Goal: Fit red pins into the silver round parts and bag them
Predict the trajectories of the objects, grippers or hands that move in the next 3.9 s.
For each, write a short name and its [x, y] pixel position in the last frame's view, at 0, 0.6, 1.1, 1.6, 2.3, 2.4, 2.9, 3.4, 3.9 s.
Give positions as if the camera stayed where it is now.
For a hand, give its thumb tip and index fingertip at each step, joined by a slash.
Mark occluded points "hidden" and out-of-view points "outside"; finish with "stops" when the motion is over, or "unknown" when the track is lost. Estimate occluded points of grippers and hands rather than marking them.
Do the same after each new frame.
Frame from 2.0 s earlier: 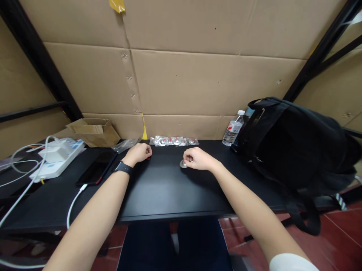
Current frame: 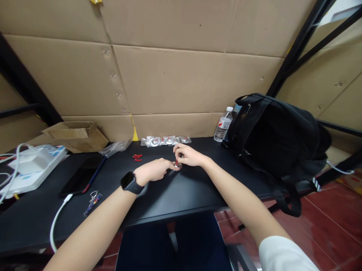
silver round part: hidden [184, 158] [186, 157] [187, 157] [173, 150] stops
red pin: hidden hidden [163, 160] [166, 156] [171, 150] stops
left hand: [165, 171]/[182, 171] [164, 171]/[180, 171] [163, 161]/[162, 160] [166, 157]/[167, 157] [170, 147]/[171, 151] [170, 147]/[171, 151] [170, 149]/[173, 151] [171, 149]/[172, 151] [169, 150]/[171, 153]
right hand: [179, 160]/[180, 162] [185, 157]/[182, 153] [188, 162]/[182, 156] [188, 161]/[184, 156] [172, 155]/[172, 146] [172, 155]/[172, 146] stops

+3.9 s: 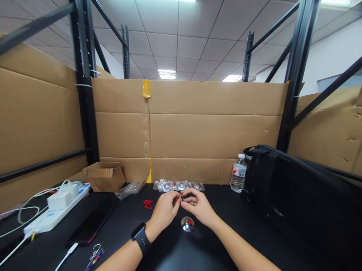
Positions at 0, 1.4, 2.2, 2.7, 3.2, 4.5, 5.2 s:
silver round part: [182, 198] [184, 198] [177, 217] [175, 213] [175, 213] [175, 213] hidden
red pin: [181, 197] [184, 195] [179, 205] [176, 210] [176, 210] [176, 210] hidden
left hand: [179, 198]/[181, 202] [183, 199]/[185, 202] [178, 210]/[180, 207] [146, 211]/[151, 203] [148, 205]/[152, 201] [173, 204]/[183, 197] unknown
right hand: [182, 204]/[184, 197] [185, 199]/[186, 202] [181, 209]/[180, 210] [204, 224]/[195, 209] [201, 220]/[195, 210] [199, 225]/[189, 211] [191, 222]/[187, 225]

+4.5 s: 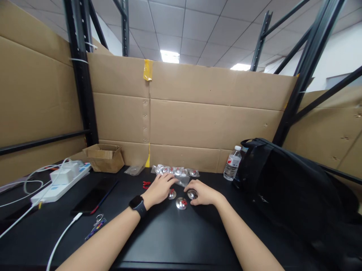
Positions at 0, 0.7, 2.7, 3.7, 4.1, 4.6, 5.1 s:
silver round part: [181, 203] [181, 202] [180, 184] [184, 195] [183, 192] [183, 188] [182, 185]
clear plastic bag: [182, 181] [181, 182] [181, 182] [179, 185] [178, 185] [177, 187] [178, 190]
right hand: [192, 205]/[184, 193] [185, 202]/[181, 204] [182, 185]/[179, 180] [181, 201]/[181, 196] [179, 199]/[179, 193] [180, 194]/[180, 189] [179, 191]/[182, 185]

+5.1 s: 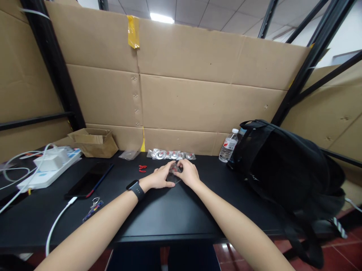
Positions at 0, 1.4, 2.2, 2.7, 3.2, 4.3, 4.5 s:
clear plastic bag: [174, 173] [173, 170] [175, 169] [175, 169] [176, 168] [177, 168] [177, 164]
left hand: [174, 185]/[177, 162] [165, 171]/[168, 164] [174, 171]/[174, 172] [175, 169]/[175, 172] [176, 170]/[174, 173] [176, 173]/[176, 173] [177, 169]/[176, 169]
right hand: [176, 173]/[178, 167] [181, 170]/[178, 162] [179, 165]/[176, 167] [180, 165]/[178, 162] [183, 163]/[183, 156] [184, 163]/[181, 156] [179, 170]/[178, 165]

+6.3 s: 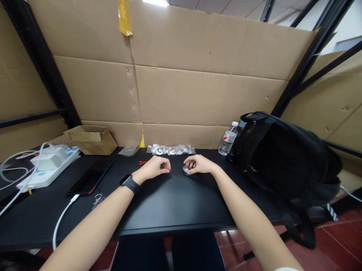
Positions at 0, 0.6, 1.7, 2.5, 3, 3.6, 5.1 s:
silver round part: [188, 167] [173, 158] [175, 159] [175, 169] [171, 173] stops
silver round part: hidden [186, 171] [186, 171] hidden hidden [187, 169] [173, 159]
red pin: [170, 171] [172, 159] [174, 158] [174, 167] [174, 171] stops
red pin: hidden hidden hidden hidden hidden [148, 163] [171, 160]
left hand: [171, 171]/[171, 170] [173, 159]/[173, 161] [173, 160]/[174, 161] [174, 172]/[175, 170] [157, 160]/[158, 160] [147, 163]/[148, 162] [175, 159]/[174, 160]
right hand: [188, 175]/[183, 165] [174, 166]/[175, 155] [176, 160]/[175, 160] [175, 165]/[175, 167] [178, 169]/[178, 168] [190, 175]/[184, 169] [174, 165]/[175, 155]

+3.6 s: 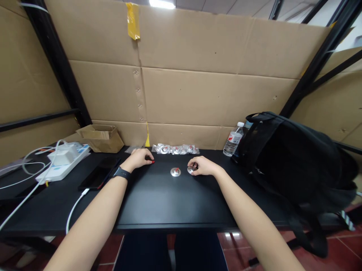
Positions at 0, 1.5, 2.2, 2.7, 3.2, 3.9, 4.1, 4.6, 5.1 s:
silver round part: [175, 172] [175, 172] [175, 172] [175, 172] [175, 172] [175, 174] [175, 174] [179, 171] [182, 155]
silver round part: [191, 169] [177, 158] [177, 159] [177, 161] [177, 161] [171, 169] [171, 169] [170, 170] [175, 158]
red pin: [153, 162] [175, 159] [175, 159] [177, 160] [179, 162] hidden hidden hidden hidden
left hand: [152, 162]/[152, 161] [179, 158]/[178, 160] [179, 160]/[179, 161] [178, 157]/[178, 162] [180, 163]/[180, 163] [167, 168]/[169, 169] [168, 168]/[169, 170] [168, 167]/[169, 170] [175, 158]/[175, 159]
right hand: [193, 174]/[188, 168] [177, 164]/[179, 154] [180, 161]/[179, 161] [181, 162]/[180, 163] [182, 161]/[180, 161] [178, 172]/[175, 173] [178, 171]/[177, 172] [181, 168]/[182, 170] [185, 154]/[185, 157]

